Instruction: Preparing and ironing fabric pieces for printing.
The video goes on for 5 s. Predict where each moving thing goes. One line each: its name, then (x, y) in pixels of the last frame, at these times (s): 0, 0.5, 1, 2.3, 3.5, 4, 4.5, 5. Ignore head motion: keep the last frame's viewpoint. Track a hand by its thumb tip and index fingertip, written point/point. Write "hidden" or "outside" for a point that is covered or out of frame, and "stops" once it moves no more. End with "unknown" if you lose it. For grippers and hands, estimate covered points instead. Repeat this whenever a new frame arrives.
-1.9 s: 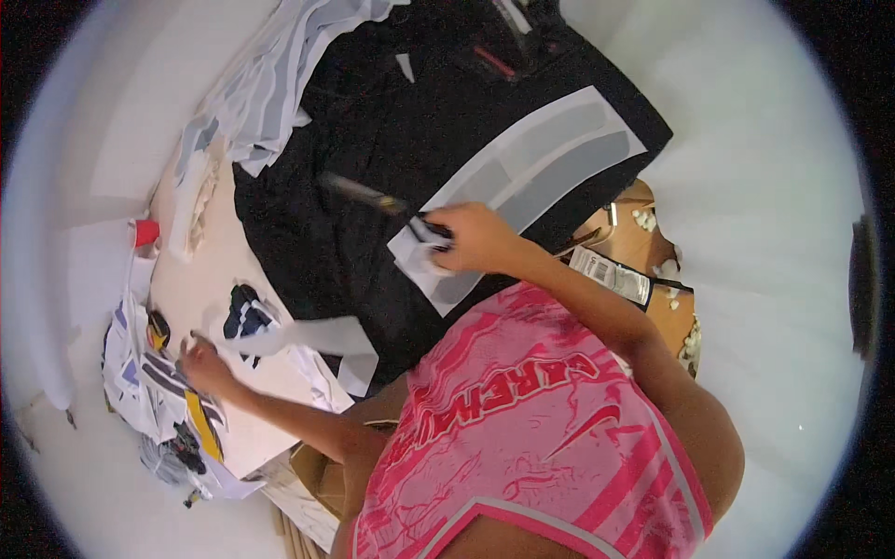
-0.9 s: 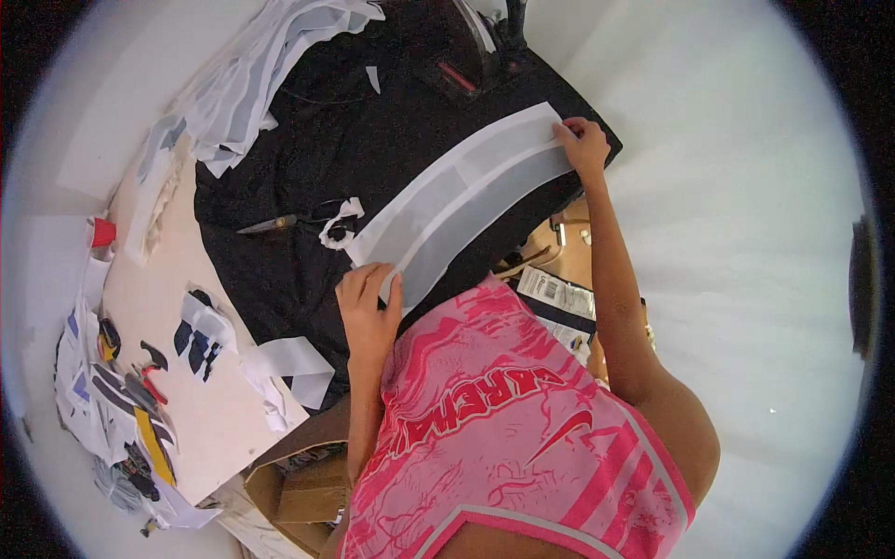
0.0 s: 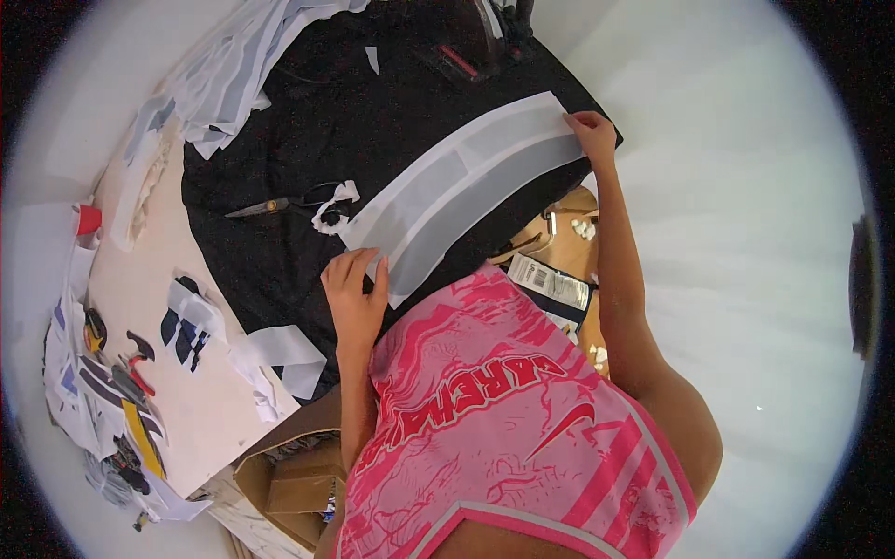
black and chrome steam iron: (480, 31) (480, 31) (518, 30) (528, 190) (449, 208) (374, 166) (350, 128) (390, 106)
left hand: (381, 264)/(374, 253) (359, 298)/(349, 291) (437, 324)/(428, 320) (462, 282)/(423, 288) (399, 299)/(369, 307) (300, 304)/(282, 302) (261, 260)/(247, 253) (271, 251)/(256, 242)
right hand: (565, 114)/(575, 117) outside outside (479, 164)/(484, 145) (454, 166)/(495, 150) (461, 152)/(454, 134) (429, 135)/(430, 115) (442, 131)/(451, 105)

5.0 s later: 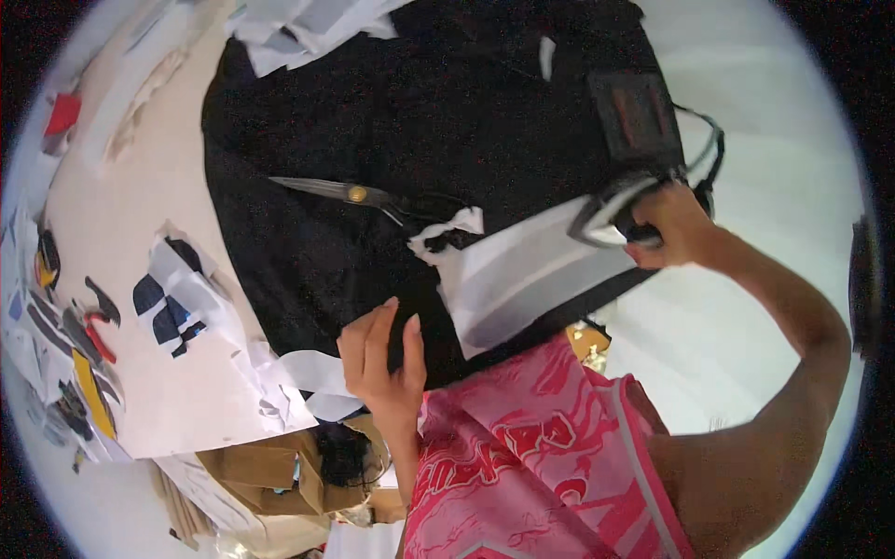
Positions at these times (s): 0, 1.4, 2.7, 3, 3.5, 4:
black and chrome steam iron: (629, 214) (676, 267) (703, 276) (696, 268) (691, 263) (683, 254)
left hand: (412, 317)/(396, 300) (595, 346)/(592, 334) (553, 340)/(537, 334) (556, 342)/(540, 336) (560, 338)/(545, 332) (546, 331)/(527, 329)
right hand: (639, 255)/(655, 231) (673, 299)/(676, 259) (708, 262)/(711, 245) (696, 268)/(701, 237) (686, 263)/(691, 229) (674, 248)/(682, 230)

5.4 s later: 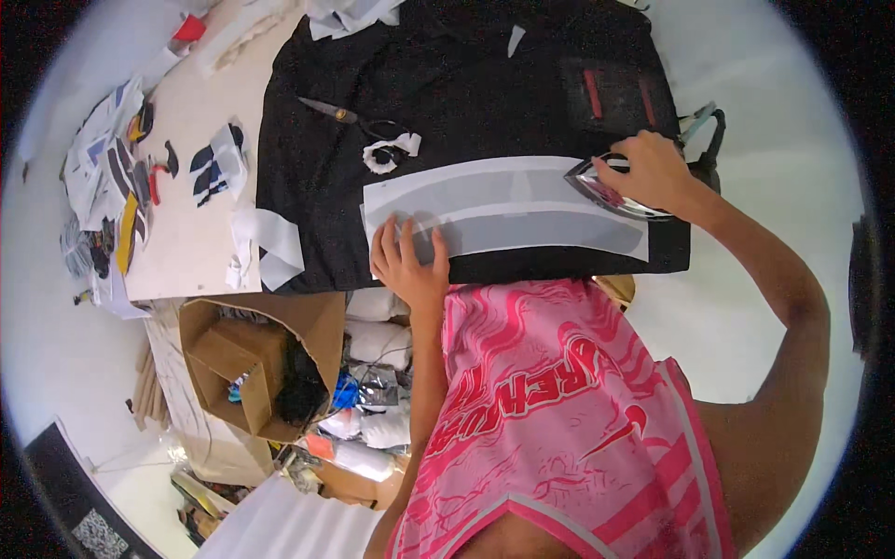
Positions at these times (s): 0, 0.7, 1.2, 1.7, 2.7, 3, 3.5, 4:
black and chrome steam iron: (626, 186) (676, 102) (639, 72) (621, 75) stops
white fabric panel with grey curved bands: (506, 207) (506, 207) (506, 207) (506, 207) (489, 102) outside outside outside
left hand: (435, 235)/(410, 223) (453, 233)/(434, 218) (462, 217)/(445, 202) (434, 229)/(414, 211) (383, 152)/(411, 138) (305, 93)/(323, 77) outside (229, 64)/(227, 57)
right hand: (600, 166)/(627, 162) (731, 75)/(727, 102) (704, 56)/(694, 73) (715, 145)/(707, 152) unknown

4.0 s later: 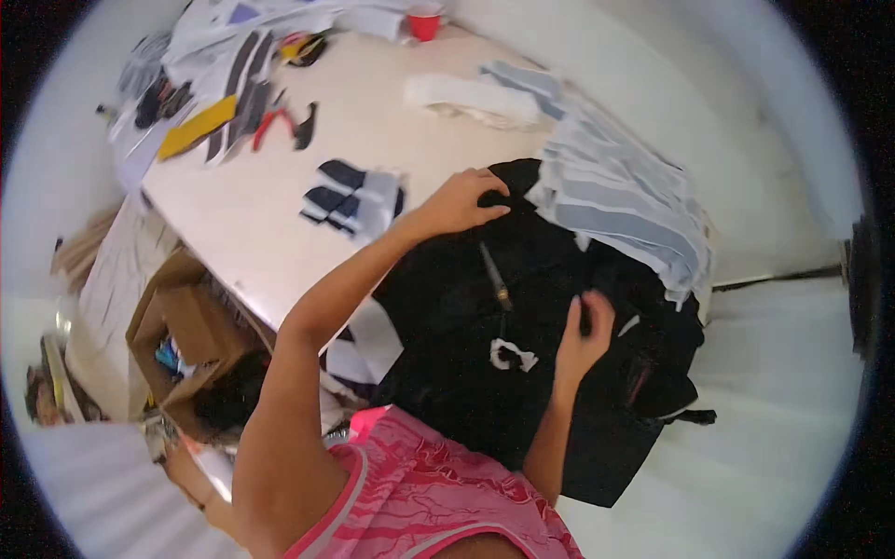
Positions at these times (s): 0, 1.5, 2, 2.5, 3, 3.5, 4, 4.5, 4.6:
long translucent white interfacing strip: (366, 314) (250, 222) (275, 264) stops
white fabric panel with blue-grey curved bands: (350, 200) (350, 200) (349, 205) (336, 204) (341, 169) (410, 280) (471, 388) (483, 407) (482, 405)
left hand: (501, 207)/(499, 190) (184, 154)/(189, 164) (333, 250)/(325, 242) (380, 230)/(378, 222) (320, 134)/(343, 125) unknown
right hand: (579, 301)/(590, 296) (483, 413)/(491, 402) (474, 419)/(481, 410) (455, 435)/(459, 426) (506, 428)/(514, 415) (506, 500)/(512, 438) (569, 459)/(569, 447) (580, 468)/(578, 459) (579, 463)/(578, 454)

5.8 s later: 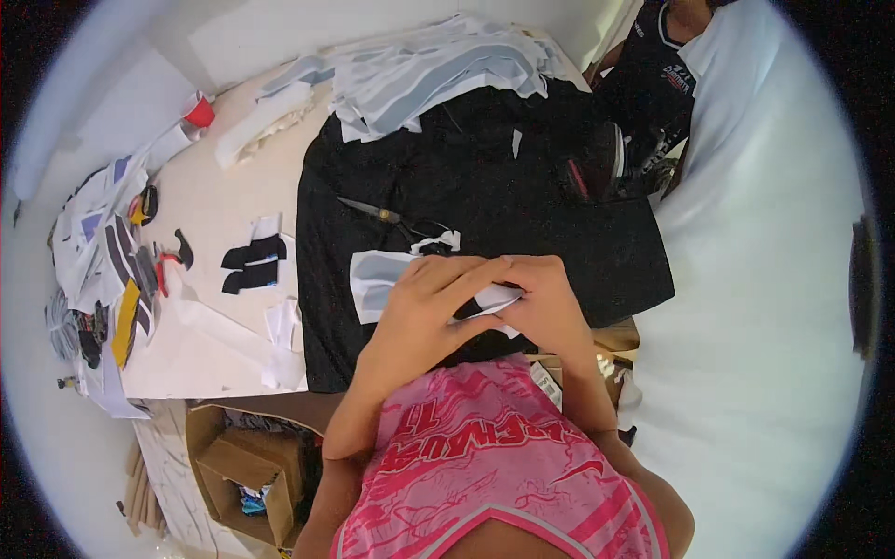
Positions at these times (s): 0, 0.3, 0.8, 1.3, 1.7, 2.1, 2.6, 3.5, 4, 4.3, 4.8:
white fabric panel with blue-grey curved bands: (420, 289) (436, 297) (432, 294) (437, 309) (445, 307) (379, 305) (424, 300) (361, 325) (423, 302) (502, 295) (515, 291)
left hand: (493, 323)/(503, 265) (490, 322)/(499, 281) (433, 291)/(431, 277) (466, 324)/(451, 274) (421, 286)/(425, 271) (277, 258)/(300, 262) (402, 270)/(400, 264) (263, 289)/(263, 285) (298, 271)/(302, 271) (395, 282)/(391, 287) (409, 302)/(403, 280)
right hand: (488, 304)/(477, 280) (493, 317)/(493, 294) (465, 308)/(464, 293) (463, 301)/(461, 284) (459, 291)/(462, 284) (483, 344)/(474, 338) (427, 333)/(421, 301) (449, 346)/(442, 333) (558, 306)/(551, 296) (606, 276)/(601, 265) (617, 274)/(620, 253)

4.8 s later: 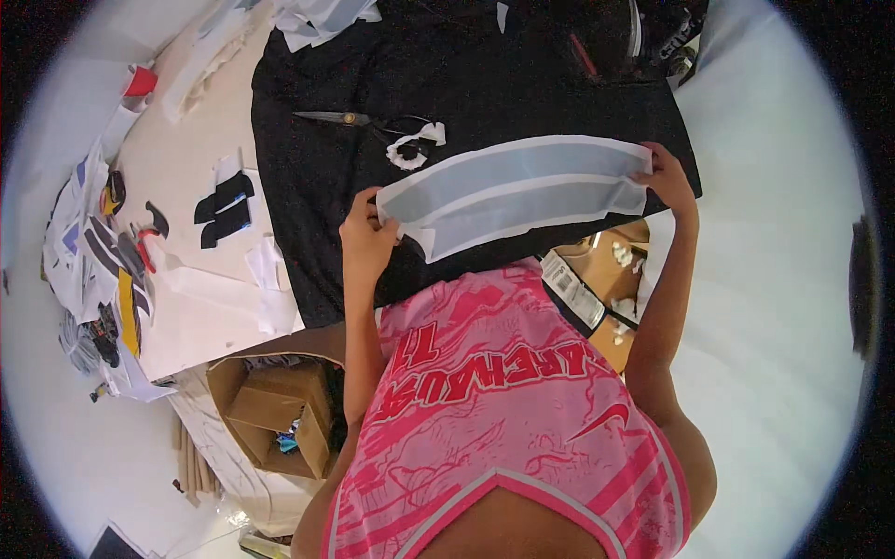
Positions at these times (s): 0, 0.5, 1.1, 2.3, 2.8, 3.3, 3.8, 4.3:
long translucent white interfacing strip: (214, 289) (214, 289) (214, 289) (214, 289) (249, 289) (308, 237) (360, 227) (378, 238)
white fabric panel with blue-grey curved bands: (517, 189) (526, 187) (517, 196) (513, 211) stops
left hand: (391, 217)/(381, 192) (428, 231)/(409, 204) (425, 262)/(417, 236) (255, 335)/(261, 354) (255, 350)/(277, 351) (306, 272)/(308, 249) (305, 256)/(309, 241) (307, 274)/(306, 251)
right hand: (637, 169)/(639, 146) (623, 161)/(644, 143) (608, 178)/(644, 157) (349, 308)/(339, 303) (263, 338)/(252, 323) (383, 289)/(360, 251) (475, 187)/(470, 191) (501, 204)/(494, 194)

